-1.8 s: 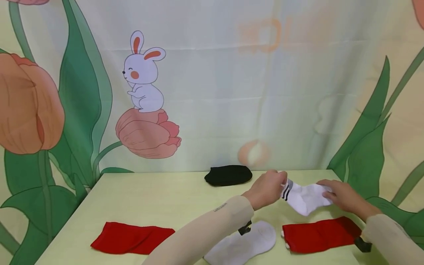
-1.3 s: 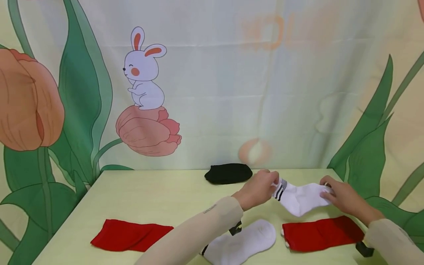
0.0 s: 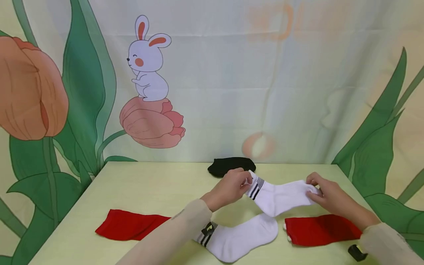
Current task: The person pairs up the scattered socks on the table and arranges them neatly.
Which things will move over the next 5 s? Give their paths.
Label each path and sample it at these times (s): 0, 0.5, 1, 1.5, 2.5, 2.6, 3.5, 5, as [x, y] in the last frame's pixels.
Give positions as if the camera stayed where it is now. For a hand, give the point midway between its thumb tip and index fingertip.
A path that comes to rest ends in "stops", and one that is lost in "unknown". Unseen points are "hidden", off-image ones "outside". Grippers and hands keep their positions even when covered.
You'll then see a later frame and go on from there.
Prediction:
white sock with black stripes: [280, 197] [269, 201] [259, 205] [251, 211] [239, 230] [237, 231] [234, 237] [234, 239]
left hand: [240, 178] [232, 180] [223, 186] [214, 192] [202, 214] [202, 215] [200, 217] [200, 218]
right hand: [291, 183] [282, 185] [273, 189] [268, 193] [256, 203] [255, 203] [251, 212] [251, 215]

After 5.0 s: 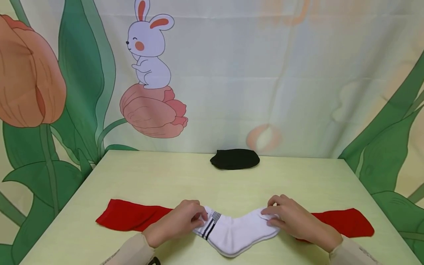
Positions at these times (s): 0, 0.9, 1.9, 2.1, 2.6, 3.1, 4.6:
white sock with black stripes: [236, 233] [236, 232] [235, 233] [235, 232] [235, 226] [235, 214] [235, 182]
white sock with black stripes: [236, 253] [236, 253] [237, 252] [237, 251] [237, 245] [236, 231] [235, 195]
left hand: [202, 212] [206, 212] [211, 222] [211, 223] [212, 219] [211, 210] [214, 181]
right hand: [254, 210] [249, 211] [244, 226] [244, 226] [246, 221] [246, 209] [242, 182]

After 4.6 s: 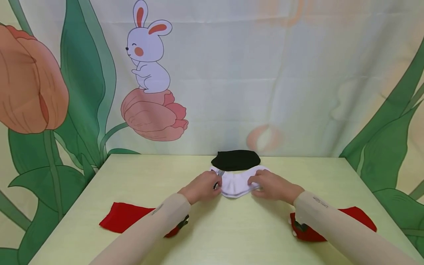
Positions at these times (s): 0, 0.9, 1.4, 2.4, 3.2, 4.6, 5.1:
left hand: [215, 182] [215, 179] [215, 179] [214, 179] [203, 182] [156, 189] [142, 194]
right hand: [243, 183] [242, 179] [242, 179] [242, 179] [233, 181] [213, 192] [205, 193]

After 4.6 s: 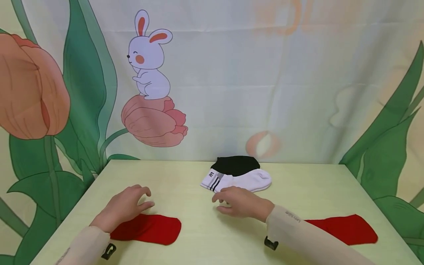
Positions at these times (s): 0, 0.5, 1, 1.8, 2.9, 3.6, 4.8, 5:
red sock: [144, 228] [144, 228] [144, 228] [139, 228] [134, 232] [133, 233] [150, 230] [157, 228]
left hand: [155, 195] [141, 199] [135, 205] [135, 209] [135, 209] [133, 210] [136, 199] [141, 198]
right hand: [212, 198] [204, 199] [195, 202] [180, 207] [170, 219] [168, 221] [182, 214] [189, 212]

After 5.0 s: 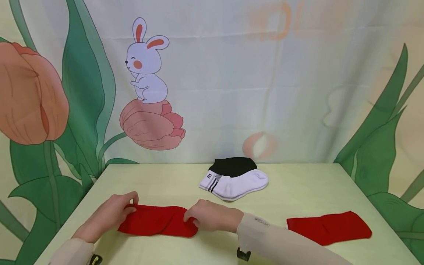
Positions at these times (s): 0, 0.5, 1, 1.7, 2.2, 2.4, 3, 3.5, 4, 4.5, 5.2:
red sock: [158, 220] [173, 218] [189, 215] [208, 212] [221, 215] [225, 216] [233, 220] stops
left hand: [141, 200] [153, 199] [166, 198] [180, 196] [190, 203] [194, 204] [202, 209] [205, 208] stops
right hand: [188, 213] [201, 209] [216, 204] [231, 201] [241, 201] [244, 201] [252, 204] [254, 205] [253, 207] stops

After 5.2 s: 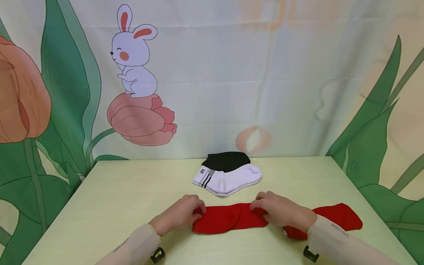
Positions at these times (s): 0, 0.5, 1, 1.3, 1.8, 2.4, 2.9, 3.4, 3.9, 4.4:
left hand: [199, 205] [200, 206] [206, 203] [211, 202] [227, 198] [246, 201] [260, 203] [273, 203] [282, 206] [283, 208]
right hand: [248, 206] [248, 206] [249, 200] [252, 195] [260, 191] [275, 191] [285, 194] [296, 195] [306, 197] [310, 199]

